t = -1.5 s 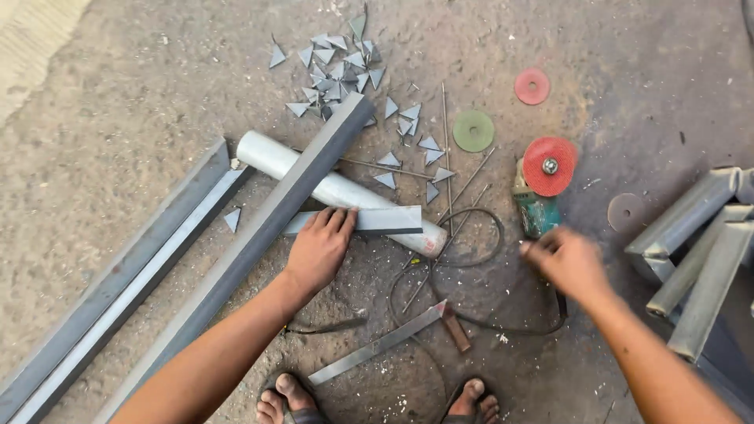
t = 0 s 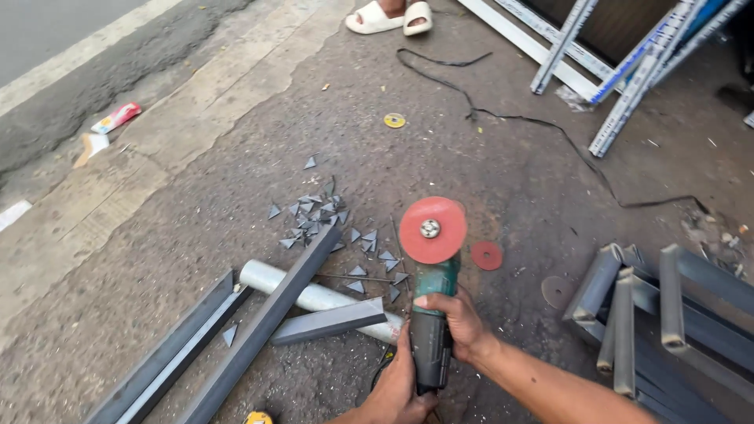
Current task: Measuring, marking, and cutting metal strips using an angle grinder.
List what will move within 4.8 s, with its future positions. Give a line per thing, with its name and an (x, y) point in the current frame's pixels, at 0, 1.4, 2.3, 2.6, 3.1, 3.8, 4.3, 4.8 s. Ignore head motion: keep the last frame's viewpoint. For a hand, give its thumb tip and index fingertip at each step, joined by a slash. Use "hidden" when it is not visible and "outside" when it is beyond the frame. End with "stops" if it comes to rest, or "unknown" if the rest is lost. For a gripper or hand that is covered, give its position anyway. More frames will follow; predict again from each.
teal angle grinder with red disc: (435, 289) (467, 293) (466, 303) (467, 303) (458, 311) stops
short gray angle iron piece: (331, 320) (328, 322) (327, 316) (324, 308) stops
left hand: (433, 394)/(407, 318) (329, 342)/(341, 311) (336, 314)/(340, 308) (336, 306)/(338, 303) (330, 305)/(335, 303) stops
right hand: (420, 301)/(417, 296) (451, 311)/(452, 308) (455, 328)/(458, 306) (453, 329)/(458, 308) (448, 335)/(452, 312) (445, 338)/(450, 315) (443, 336)/(447, 313) (440, 335)/(445, 312)

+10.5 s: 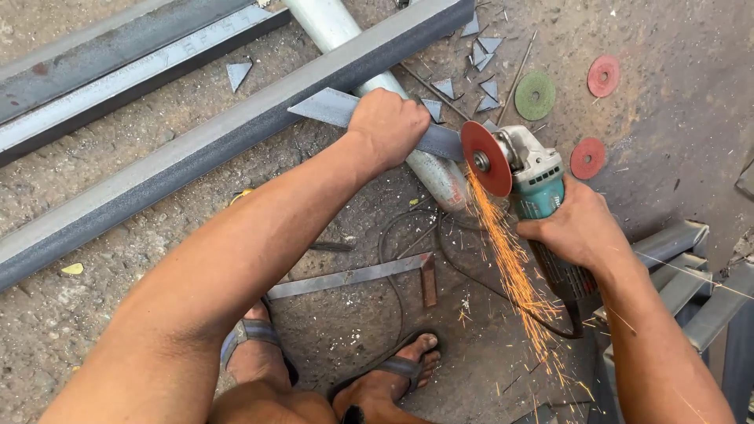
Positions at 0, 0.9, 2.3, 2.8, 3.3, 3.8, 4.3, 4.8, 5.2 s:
teal angle grinder with red disc: (540, 199) (531, 215) (531, 207) (531, 201) (530, 195) (529, 191) (529, 187) (532, 203) (529, 187)
short gray angle iron piece: (383, 126) (385, 108) stops
left hand: (401, 121)/(404, 136) (408, 113)/(411, 118) stops
right hand: (522, 229)/(546, 208) (510, 247)/(533, 220) (504, 240)/(531, 211) (502, 235)/(529, 206) (501, 229)/(530, 199) (499, 225)/(528, 195) (499, 222)/(526, 190) (502, 236)/(530, 205) (500, 223)/(528, 190)

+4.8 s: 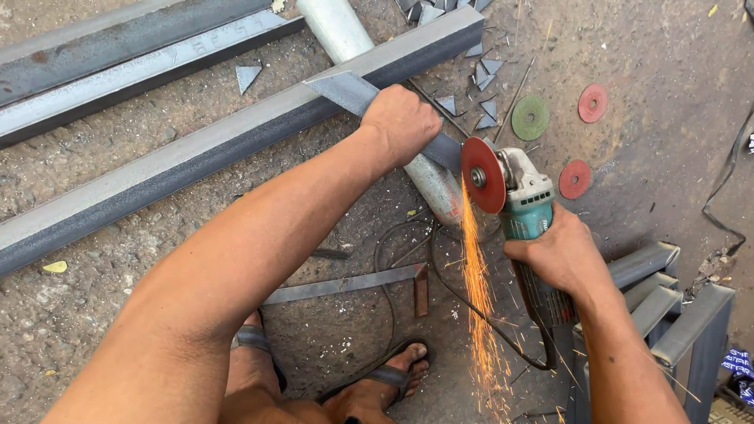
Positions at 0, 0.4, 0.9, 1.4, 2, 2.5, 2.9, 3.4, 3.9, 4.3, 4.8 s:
teal angle grinder with red disc: (530, 220) (529, 205) (528, 210) (528, 213) (539, 219) stops
left hand: (413, 128)/(414, 132) (411, 129)/(412, 133) (412, 129)/(411, 132) (410, 129)/(408, 136) (401, 121)/(402, 130) (399, 121)/(403, 127) (398, 120)/(402, 127) (401, 117)/(402, 125) (400, 122)/(402, 124) stops
right hand: (501, 251)/(527, 222) (500, 238)/(527, 208) (500, 240)/(527, 211) (513, 243)/(535, 227) (518, 246)/(536, 231) (521, 250)/(537, 234) (520, 251)/(536, 229) stops

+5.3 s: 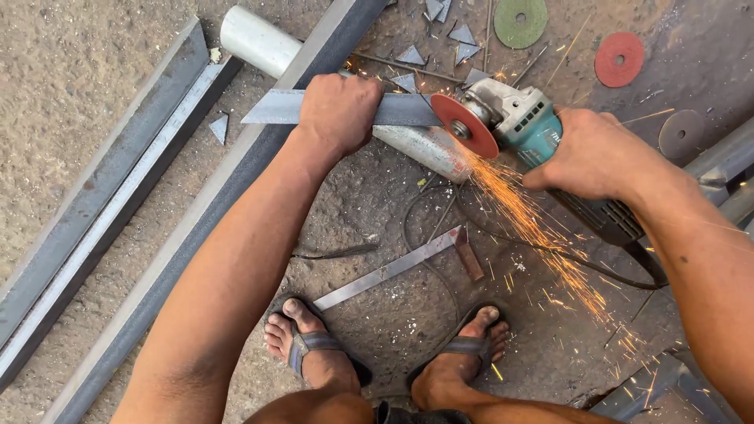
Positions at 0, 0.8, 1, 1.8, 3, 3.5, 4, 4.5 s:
teal angle grinder with red disc: (538, 140) (541, 140) (542, 139) (541, 138) (535, 130) (531, 136) (524, 126) (528, 133)
right hand: (528, 186)/(544, 156) (531, 187)/(546, 149) (529, 188)/(545, 152) (533, 182)/(549, 149) (527, 176)/(544, 142) (524, 182)/(536, 144) (514, 173)/(533, 134) (521, 177)/(533, 139)

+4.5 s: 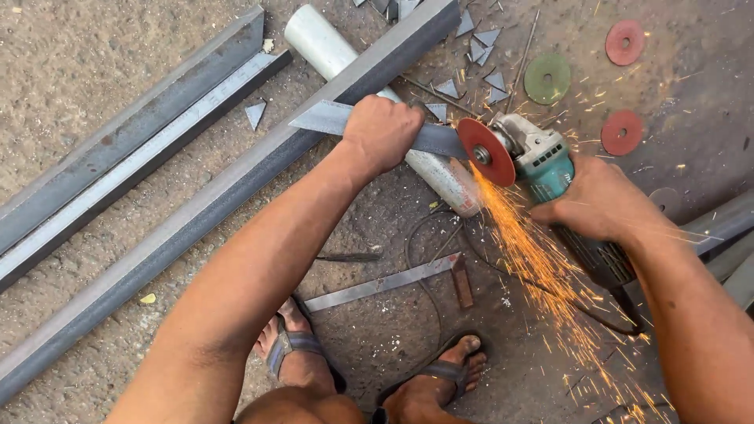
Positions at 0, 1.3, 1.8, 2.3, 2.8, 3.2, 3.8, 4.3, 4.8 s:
teal angle grinder with red disc: (550, 179) (546, 174) (544, 171) (544, 178) (543, 174) (539, 167) stops
right hand: (539, 217)/(553, 185) (533, 210)/(551, 180) (530, 211)/(551, 181) (532, 214)/(552, 189) (531, 210)/(550, 187) (526, 206)/(546, 176) (527, 210)/(545, 183) (526, 210)/(547, 185) (512, 214)/(539, 175)

